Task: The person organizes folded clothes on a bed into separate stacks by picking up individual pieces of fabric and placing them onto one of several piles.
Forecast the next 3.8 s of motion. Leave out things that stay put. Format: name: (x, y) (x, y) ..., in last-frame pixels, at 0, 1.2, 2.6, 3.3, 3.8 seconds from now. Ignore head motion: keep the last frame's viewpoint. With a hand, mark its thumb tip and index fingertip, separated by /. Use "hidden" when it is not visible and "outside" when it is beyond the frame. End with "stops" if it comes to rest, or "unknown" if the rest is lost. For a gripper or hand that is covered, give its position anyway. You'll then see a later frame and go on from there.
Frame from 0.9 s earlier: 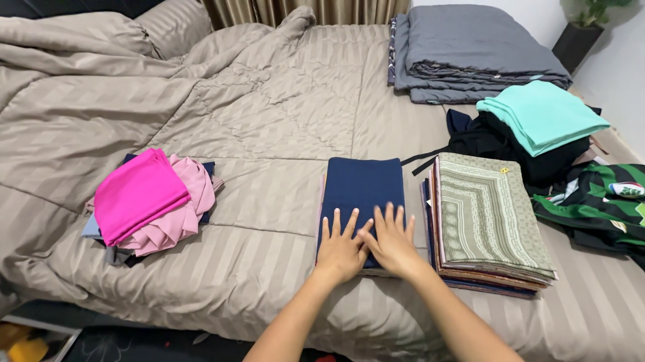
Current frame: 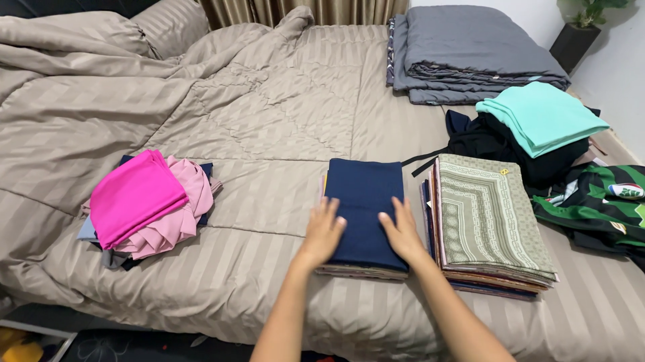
stack of folded cloths with navy top: (365, 215) (358, 214) (365, 230) (375, 254) (374, 250)
left hand: (346, 226)/(339, 204) (307, 215)/(332, 222) (325, 247)/(338, 239) (313, 287)/(333, 267) (307, 284)/(322, 261)
right hand: (381, 213)/(395, 195) (399, 221)/(388, 226) (402, 257)/(393, 250) (431, 275)/(403, 266) (434, 270)/(406, 260)

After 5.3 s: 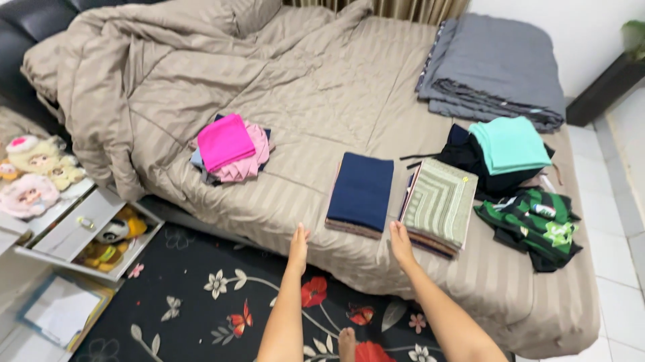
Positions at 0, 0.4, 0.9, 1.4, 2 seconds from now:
stack of folded cloths with navy top: (361, 193) (361, 193) (361, 193) (346, 196) (350, 198)
left hand: (298, 223)/(303, 222) (302, 216)/(309, 224) (310, 196)/(318, 212) (318, 210)/(324, 230) (327, 226)/(330, 232)
right hand: (392, 221)/(393, 216) (389, 208)/(386, 214) (386, 195)/(378, 205) (382, 218)/(380, 231) (379, 243)/(358, 254)

